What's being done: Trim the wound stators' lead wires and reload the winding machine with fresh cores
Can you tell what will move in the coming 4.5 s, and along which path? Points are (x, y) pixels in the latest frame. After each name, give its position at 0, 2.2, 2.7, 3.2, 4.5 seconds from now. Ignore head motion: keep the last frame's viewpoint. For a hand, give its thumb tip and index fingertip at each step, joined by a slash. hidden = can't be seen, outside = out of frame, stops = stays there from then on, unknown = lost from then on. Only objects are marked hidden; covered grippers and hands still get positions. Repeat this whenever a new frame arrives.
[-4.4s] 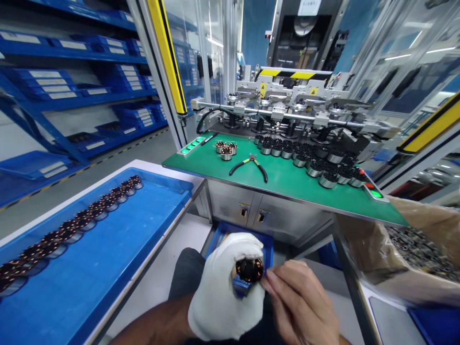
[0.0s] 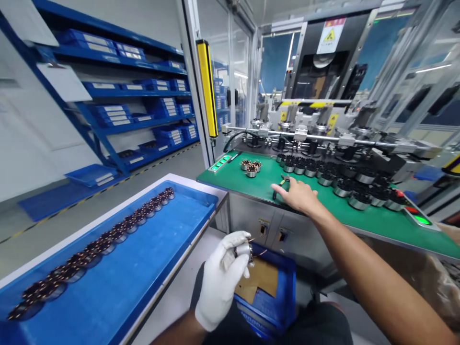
copper-wound stator: (244, 251) (261, 269) (257, 269) (170, 231) hidden
black and yellow wire cutters: (284, 184) (286, 296) (285, 294) (296, 227) (290, 185)
left hand: (243, 254)/(244, 237) (271, 288)/(265, 255) (268, 285)/(262, 255) (176, 238)/(179, 226) (228, 170)/(227, 161)
right hand: (276, 186)/(291, 182) outside/(273, 292) (290, 332)/(274, 285) (300, 243)/(290, 218) (288, 188)/(288, 185)

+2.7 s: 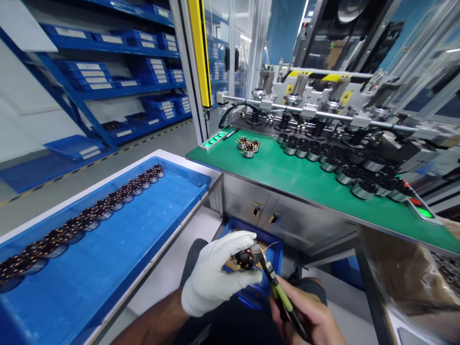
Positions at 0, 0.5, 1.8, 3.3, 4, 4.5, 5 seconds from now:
copper-wound stator: (247, 257) (154, 212) hidden (174, 174) stops
copper-wound stator: (249, 150) (249, 150) (249, 150) (279, 236) (269, 242) (271, 258) (272, 268)
black and yellow wire cutters: (275, 285) (291, 215) (290, 168) (298, 169) stops
left hand: (257, 273)/(253, 243) (161, 219)/(164, 207) (221, 147)/(220, 137) (263, 245)/(285, 237) (269, 258)/(269, 250) (279, 267)/(270, 228) (269, 272)/(278, 235)
right hand: (277, 320)/(263, 272) (295, 231)/(287, 205) (286, 172)/(287, 168) (283, 252)/(281, 254) (270, 286)/(269, 267) (291, 269)/(293, 285) (287, 271)/(290, 258)

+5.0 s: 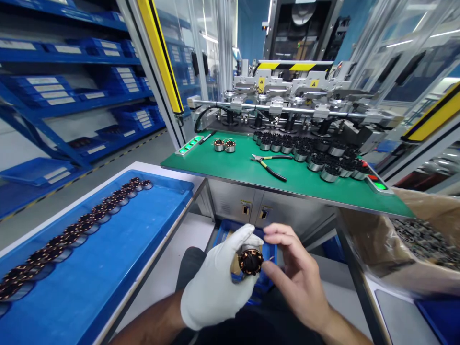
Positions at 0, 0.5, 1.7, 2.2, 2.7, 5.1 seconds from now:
copper-wound stator: (250, 261) (246, 254) (247, 270) (251, 277) (250, 266) (252, 287)
left hand: (249, 265)/(252, 228) (251, 258)/(254, 238) (255, 279)/(262, 267) unknown
right hand: (262, 260)/(264, 247) (273, 270)/(280, 249) (276, 288)/(268, 288) (264, 300)/(255, 297) unknown

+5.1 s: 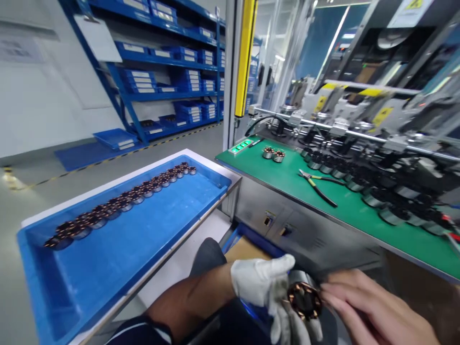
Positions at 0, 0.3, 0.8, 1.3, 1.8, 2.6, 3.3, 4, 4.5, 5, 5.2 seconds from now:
copper-wound stator: (304, 296) (309, 255) (328, 284) (304, 264) (274, 243) (283, 247) (278, 246) (281, 254) (277, 254) (197, 209) (184, 195)
black and yellow wire cutters: (315, 181) (315, 181) (315, 181) (315, 181) (313, 185) (298, 300) (308, 289) (301, 292) (298, 292) (315, 245) (319, 182)
left hand: (292, 254)/(303, 303) (308, 286)/(294, 235) (312, 299)/(319, 271) (290, 281)/(299, 258) (273, 254)/(271, 228) (274, 256)/(281, 240) (272, 258)/(274, 234) (276, 270)/(280, 245) (272, 266)/(277, 245) (200, 215)/(205, 204) (190, 195)/(190, 191)
right hand: (332, 295)/(323, 292) (333, 268)/(330, 273) (329, 270)/(325, 283) (323, 224)/(319, 223) (310, 192)/(314, 185) (297, 316)/(298, 276) (304, 309)/(301, 272) (307, 324)/(295, 276) (297, 309)/(283, 270) (318, 241)/(315, 213) (320, 192)/(320, 179)

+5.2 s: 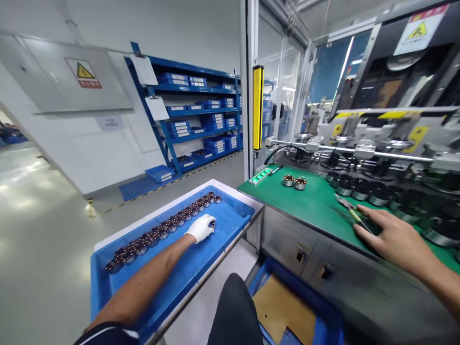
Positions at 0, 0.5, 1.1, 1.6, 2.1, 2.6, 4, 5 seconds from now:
copper-wound stator: (211, 224) (215, 200) hidden hidden (223, 205) stops
copper-wound stator: (288, 180) (288, 180) (288, 180) (284, 178) (315, 235) (339, 287) (336, 328) (339, 337)
left hand: (217, 225)/(217, 220) (223, 212)/(221, 208) (256, 181)/(253, 173) (289, 183)/(284, 181) (302, 240)/(331, 238) (339, 297)/(354, 297) (337, 335)/(343, 293) outside/(358, 327)
right hand: (358, 226)/(357, 209) (349, 218)/(354, 216) (349, 216)/(351, 212) (347, 215)/(351, 210) (353, 261)/(343, 258) outside/(355, 334) (380, 330)/outside outside

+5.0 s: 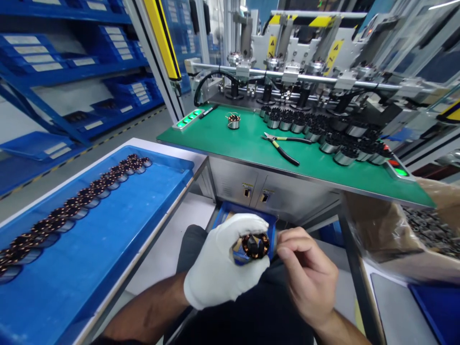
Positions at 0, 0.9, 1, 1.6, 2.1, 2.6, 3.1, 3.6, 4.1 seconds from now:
copper-wound stator: (255, 243) (252, 253) (251, 257) (258, 254) (266, 246) (269, 246) (264, 236) (267, 229) (269, 232)
left hand: (261, 252)/(267, 231) (258, 266)/(264, 252) (261, 268)/(266, 256) (275, 259)/(273, 240) (260, 251)/(261, 220) (248, 244)/(248, 220) (257, 257)/(253, 216) (264, 254)/(264, 218) (262, 236)/(283, 245)
right hand: (280, 246)/(280, 255) (284, 273)/(277, 278) (281, 270)/(278, 268) (280, 274)/(279, 274) (291, 257)/(286, 266) (294, 243)/(288, 253) (293, 239)/(289, 246) (296, 234)/(292, 240) (293, 243)/(288, 248)

